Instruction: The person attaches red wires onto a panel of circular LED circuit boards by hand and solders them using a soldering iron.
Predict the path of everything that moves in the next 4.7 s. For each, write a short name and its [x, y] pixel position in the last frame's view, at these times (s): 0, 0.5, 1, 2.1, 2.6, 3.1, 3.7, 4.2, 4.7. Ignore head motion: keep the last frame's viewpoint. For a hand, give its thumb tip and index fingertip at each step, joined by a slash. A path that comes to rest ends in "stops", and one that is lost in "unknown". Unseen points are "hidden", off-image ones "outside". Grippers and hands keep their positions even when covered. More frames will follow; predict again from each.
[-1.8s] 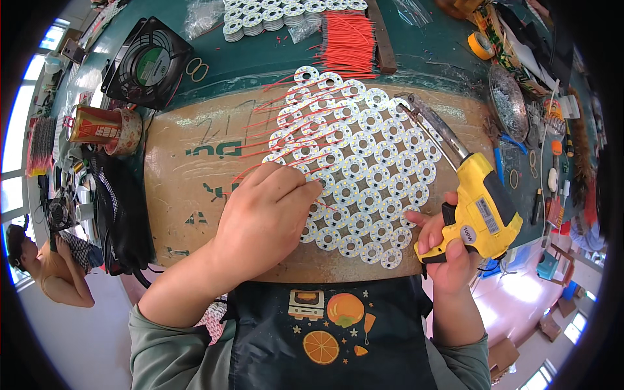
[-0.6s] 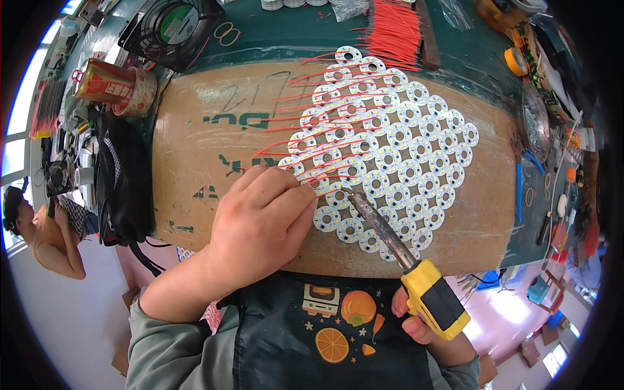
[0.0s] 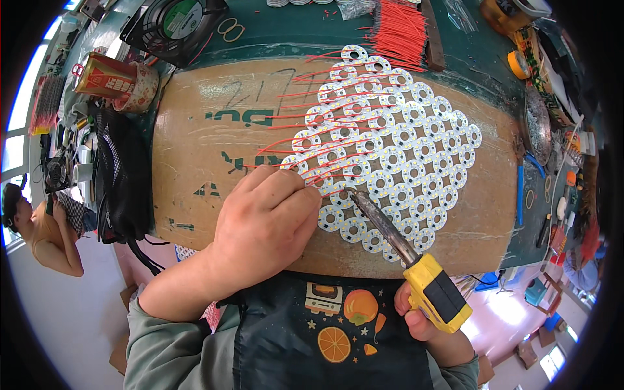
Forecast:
yellow soldering gun: [419, 270] [453, 268] [514, 216] [509, 210] [509, 209] [518, 213] [434, 276] [424, 274] [433, 280]
small bunch of red wires: hidden hidden hidden hidden hidden [410, 58] [335, 217] [338, 211] [339, 211]
left hand: [311, 203]/[318, 196] [309, 205]/[318, 196] [357, 101]/[367, 84] [392, 21]/[385, 19] [395, 17]/[393, 10] [393, 56]/[397, 46] [302, 224]/[324, 213] [307, 217]/[328, 205] [309, 217]/[328, 204]
right hand: [392, 315]/[402, 312] [426, 320]/[424, 289] [494, 262]/[485, 212] [484, 261]/[478, 207] [484, 261]/[478, 207] [490, 261]/[483, 210] [405, 321]/[410, 309] [395, 317]/[403, 314] [400, 322]/[404, 313]

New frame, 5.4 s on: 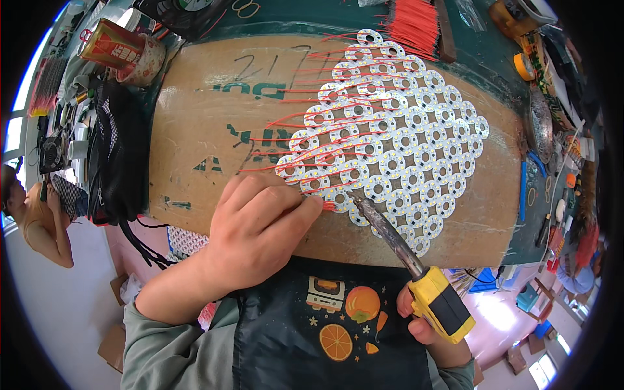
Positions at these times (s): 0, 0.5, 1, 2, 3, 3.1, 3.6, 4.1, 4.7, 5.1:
small bunch of red wires: [328, 206] [332, 199] [335, 197] [339, 213] [337, 212] [335, 213] [356, 210] [355, 209] [351, 220] [343, 226]
left hand: [294, 216]/[317, 201] [300, 212]/[321, 196] [300, 209]/[323, 194] [304, 228]/[328, 209] [305, 229]/[326, 207] [310, 232]/[324, 206] [322, 229]/[347, 211] [322, 223]/[347, 208] [326, 218]/[343, 211] [317, 223]/[335, 213]
right hand: [399, 327]/[399, 306] [393, 318]/[401, 313] [395, 318]/[405, 315] [401, 327]/[405, 314] [402, 325]/[405, 318] stops

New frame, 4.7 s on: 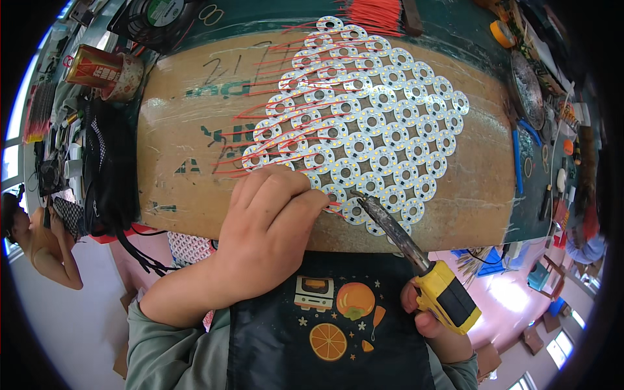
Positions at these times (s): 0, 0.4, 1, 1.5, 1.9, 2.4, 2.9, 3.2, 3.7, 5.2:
yellow soldering gun: [434, 276] [433, 277] [442, 271] [428, 273] [420, 279] [419, 276] [420, 276] [423, 275] [417, 273] [430, 265]
panel of round white LED boards: [357, 121] [354, 124] [349, 122] [354, 133] stops
small bunch of red wires: [331, 208] [323, 215] [314, 201] [320, 216] [320, 219] [321, 218] [321, 218] [319, 218] [321, 216] [332, 194]
left hand: [307, 208]/[320, 198] [298, 214]/[312, 201] [288, 208]/[302, 194] [288, 222]/[307, 205] [289, 223]/[309, 208] [292, 224]/[311, 208] [291, 223]/[309, 208] [289, 222]/[306, 207] [289, 221]/[308, 204] [302, 206]/[327, 189]
right hand: [406, 316]/[410, 308] [402, 319]/[409, 309] [409, 320]/[409, 302] [399, 325]/[396, 295] [398, 325]/[392, 293] [392, 324]/[400, 295] [393, 320]/[404, 311] [394, 319]/[406, 312] [396, 314]/[402, 309] [404, 310]/[405, 300]

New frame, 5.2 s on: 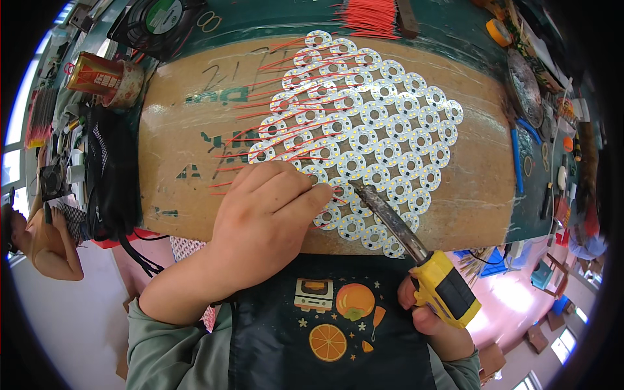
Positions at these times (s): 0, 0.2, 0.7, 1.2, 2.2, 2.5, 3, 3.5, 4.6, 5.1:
yellow soldering gun: [431, 266] [425, 264] [423, 264] [428, 275] [431, 274] [434, 267] [424, 247] [423, 247] [517, 184] [516, 181]
small bunch of red wires: [332, 197] [334, 195] [336, 194] [338, 202] [338, 203] [338, 204] [344, 160] [344, 162] hidden hidden
right hand: [405, 311]/[407, 302] [399, 310]/[406, 304] [396, 309]/[404, 306] [402, 316]/[409, 309] [407, 317]/[409, 310] [410, 311]/[410, 303] [395, 294]/[400, 291] [394, 294]/[400, 295] [500, 236]/[483, 186] [500, 238]/[480, 182]

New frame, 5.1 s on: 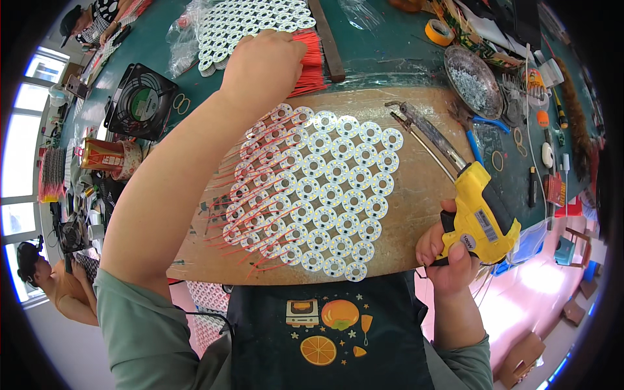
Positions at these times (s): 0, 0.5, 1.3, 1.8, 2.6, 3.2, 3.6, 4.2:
yellow soldering gun: [472, 185] [473, 185] [411, 273] [408, 276] [424, 274] [403, 274] [412, 276] [421, 282]
panel of round white LED boards: [312, 186] [312, 186] [312, 186] [312, 186] [312, 186] [300, 177] stops
thick bunch of red wires: [302, 47] [298, 46] [301, 223] [305, 225] [306, 224] [287, 249] [292, 225] [285, 242]
left hand: [294, 63]/[290, 60] [290, 62]/[287, 55] [277, 234]/[289, 220] [281, 243]/[293, 222] [281, 236]/[294, 221] [265, 264]/[273, 243] [269, 232]/[277, 215] [262, 246]/[269, 229]
right hand: [457, 248]/[439, 195] [458, 245]/[441, 196] [391, 320]/[394, 308] [383, 320]/[393, 317] [396, 328]/[397, 311] [381, 334]/[373, 306] [387, 332]/[386, 312] [394, 339]/[396, 317]

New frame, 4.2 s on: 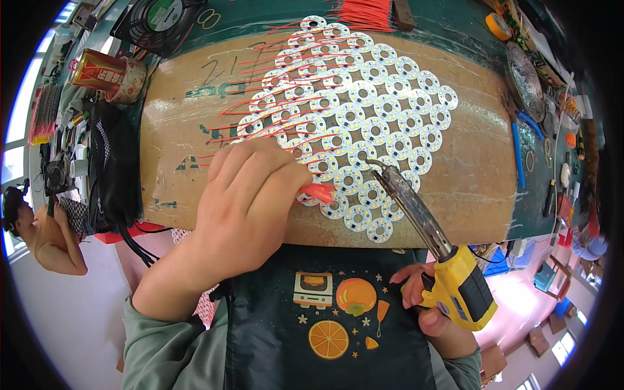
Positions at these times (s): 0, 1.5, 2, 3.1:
yellow soldering gun: [452, 263] [431, 281] [427, 277] [432, 287]
thick bunch of red wires: [317, 191] [318, 227] [326, 219] [330, 226]
left hand: [286, 192]/[301, 171] [295, 229]/[304, 215] [294, 223]/[313, 203] [298, 240]/[318, 215]
right hand: [419, 323]/[418, 298] [403, 329]/[406, 307] [398, 320]/[407, 309] [405, 330]/[403, 299]

